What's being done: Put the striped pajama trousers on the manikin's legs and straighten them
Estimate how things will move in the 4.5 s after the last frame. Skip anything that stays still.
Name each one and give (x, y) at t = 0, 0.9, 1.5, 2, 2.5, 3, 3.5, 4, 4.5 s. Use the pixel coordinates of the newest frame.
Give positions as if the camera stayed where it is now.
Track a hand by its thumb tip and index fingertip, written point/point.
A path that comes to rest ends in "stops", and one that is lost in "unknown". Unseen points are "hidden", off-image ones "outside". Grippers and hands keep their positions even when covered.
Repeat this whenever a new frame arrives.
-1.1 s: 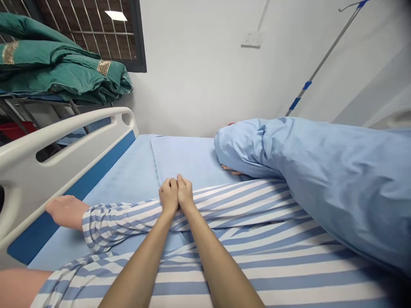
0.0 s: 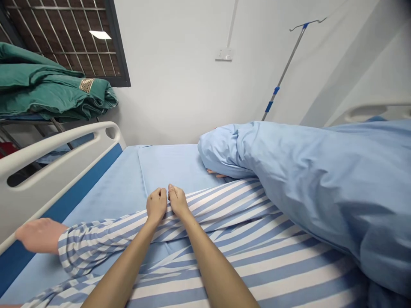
left hand: (164, 188)/(165, 198) (171, 186)/(174, 190) (178, 189)/(180, 196) (190, 176)/(193, 183) (190, 181)/(193, 188) (193, 183)/(195, 189) (203, 179)/(204, 186) (216, 177)/(218, 186) (216, 178)/(220, 184)
right hand: (171, 184)/(169, 197) (175, 180)/(176, 190) (191, 181)/(194, 193) (197, 177)/(197, 188) (195, 178)/(197, 189) (210, 175)/(215, 186) (213, 174)/(215, 185) (220, 171)/(217, 179) (221, 164)/(223, 173)

